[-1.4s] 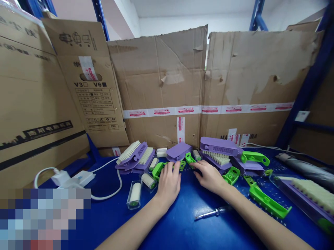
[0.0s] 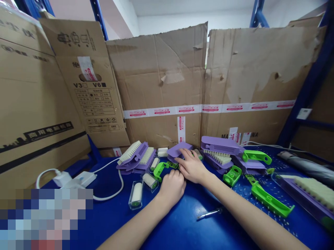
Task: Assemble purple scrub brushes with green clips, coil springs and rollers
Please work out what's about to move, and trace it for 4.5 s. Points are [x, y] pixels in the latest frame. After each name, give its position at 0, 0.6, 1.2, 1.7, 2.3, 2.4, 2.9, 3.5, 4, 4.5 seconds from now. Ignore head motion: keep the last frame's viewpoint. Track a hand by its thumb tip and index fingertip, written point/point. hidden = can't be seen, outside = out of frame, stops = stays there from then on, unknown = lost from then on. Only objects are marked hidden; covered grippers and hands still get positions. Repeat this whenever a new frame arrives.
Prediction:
purple scrub brush body: [178, 150] [182, 142] [183, 153] [181, 154] [174, 158] [172, 157] [176, 162] [174, 162] [173, 160] [172, 157]
long green handle insert: hidden hidden [193, 162] hidden hidden hidden [198, 163] [194, 157] [191, 170] [188, 168]
left hand: [182, 179]/[182, 178] [184, 179]/[182, 180] [184, 169]/[170, 157] [176, 162]/[162, 152] [168, 154]/[167, 150] [166, 153]/[167, 149] [166, 152]/[174, 153] [163, 153]/[172, 154] [162, 152]/[171, 152] [166, 152]/[169, 151]
right hand: [180, 166]/[175, 160] [187, 152]/[184, 137] [200, 155]/[195, 151] [196, 150]/[188, 152] [180, 175]/[185, 149] [183, 167]/[186, 149] [198, 167]/[198, 162] [197, 153]/[198, 146] [192, 156]/[188, 157] [191, 155]/[187, 154]

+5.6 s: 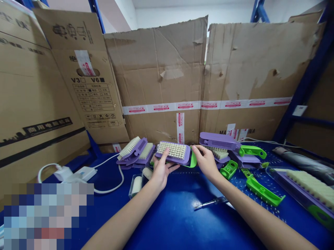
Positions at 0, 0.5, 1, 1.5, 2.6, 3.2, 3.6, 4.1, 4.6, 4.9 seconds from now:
purple scrub brush body: [173, 153] [175, 154] [175, 155] [175, 155] [174, 156] [167, 158] [167, 156] [168, 154] [169, 157] [166, 157]
long green handle insert: [192, 161] [195, 160] [196, 161] [193, 163] [190, 167] [183, 166] [183, 163] [187, 159] [184, 165] [181, 166]
left hand: [168, 149]/[164, 147] [169, 149]/[168, 148] [167, 149]/[169, 149] [170, 149]/[169, 149] [170, 149]/[171, 150] [160, 149]/[157, 150] [161, 147]/[153, 150] [162, 147]/[160, 148] [161, 148]/[163, 150] [159, 149]/[157, 152]
right hand: [193, 146]/[190, 148] [194, 145]/[189, 149] [192, 146]/[191, 155] [193, 147]/[190, 156] [190, 151]/[187, 154] [172, 169]/[184, 149] [172, 171]/[179, 149] [178, 169]/[183, 150] [175, 175]/[180, 154] [173, 175]/[180, 155]

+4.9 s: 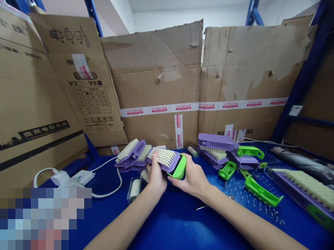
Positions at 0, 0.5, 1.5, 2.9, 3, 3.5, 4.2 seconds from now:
long green handle insert: [179, 168] [180, 166] [182, 162] [186, 159] [183, 160] [184, 162] [179, 169]

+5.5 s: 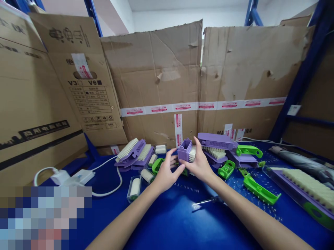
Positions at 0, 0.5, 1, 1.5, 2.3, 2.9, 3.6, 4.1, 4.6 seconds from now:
purple scrub brush body: [185, 153] [187, 156] [193, 157] [197, 161] [189, 177] [186, 180] [188, 183] stops
long green handle insert: [185, 171] [186, 172] [192, 169] [197, 173] [185, 191] [184, 196] [187, 198] stops
metal coil spring: [187, 188] [185, 202] [188, 186] [188, 169] [171, 151] [179, 154] [190, 154] [185, 155] [187, 152]
small green clip: hidden hidden [179, 161] [179, 161] [179, 161] [179, 161] [179, 161] [174, 158] [169, 155]
left hand: [185, 166]/[179, 150] [186, 174]/[183, 165] [193, 193]/[180, 183] [187, 175]/[180, 176] [171, 155]/[171, 160] [177, 158]/[174, 150] [184, 177]/[186, 177] [179, 174]/[181, 171] [169, 155]/[167, 156]
right hand: [182, 160]/[194, 137] [183, 158]/[186, 145] [194, 151]/[194, 137] [203, 144]/[200, 140] [196, 155]/[196, 161] [183, 153]/[183, 156] [192, 141]/[191, 145] [189, 143]/[188, 144] [185, 148]/[185, 148]

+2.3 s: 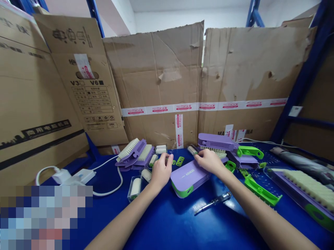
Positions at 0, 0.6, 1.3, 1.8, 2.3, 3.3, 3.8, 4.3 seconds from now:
long green handle insert: [185, 192] [185, 196] [188, 199] stops
metal coil spring: [171, 151] [180, 154] [191, 155] [186, 156] [187, 152] [191, 154] [195, 157] [197, 150]
small green clip: [180, 161] [180, 161] [180, 161] [175, 158] [170, 155] [172, 156] [176, 159] [175, 158]
left hand: [172, 156]/[172, 160] [177, 158]/[175, 151] [184, 178]/[186, 177] [179, 175]/[182, 172] [170, 155]/[167, 156] [172, 154]/[174, 149] [180, 158]/[177, 151] [182, 158]/[179, 154]
right hand: [196, 156]/[197, 162] [183, 153]/[183, 156] [193, 142]/[192, 145] [190, 144]/[188, 144] [186, 148]/[186, 148] [184, 155]/[182, 153] [181, 159]/[180, 154] [182, 155]/[183, 150]

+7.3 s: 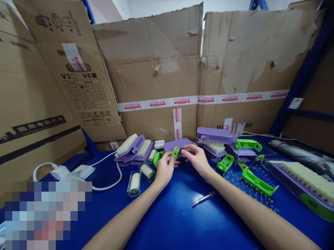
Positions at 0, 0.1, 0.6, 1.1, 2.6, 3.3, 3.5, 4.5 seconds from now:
metal coil spring: [197, 147] [196, 147] [194, 147] [194, 149] [191, 154] [196, 158] stops
small green clip: [175, 153] [176, 154] [176, 155] [178, 155] [177, 159] [176, 157] [176, 156] [180, 163]
left hand: [176, 155]/[176, 153] [178, 156]/[177, 154] [179, 155]/[177, 154] [178, 155]/[177, 154] [183, 161]/[182, 155] [180, 159]/[180, 154] [181, 160]/[178, 152] [184, 167]/[183, 154]
right hand: [181, 150]/[183, 150] [180, 152]/[181, 150] [180, 155]/[182, 149] [183, 156]/[187, 146] [184, 155]/[186, 155] [180, 161]/[180, 155] [181, 160]/[180, 155] [182, 165]/[180, 160]

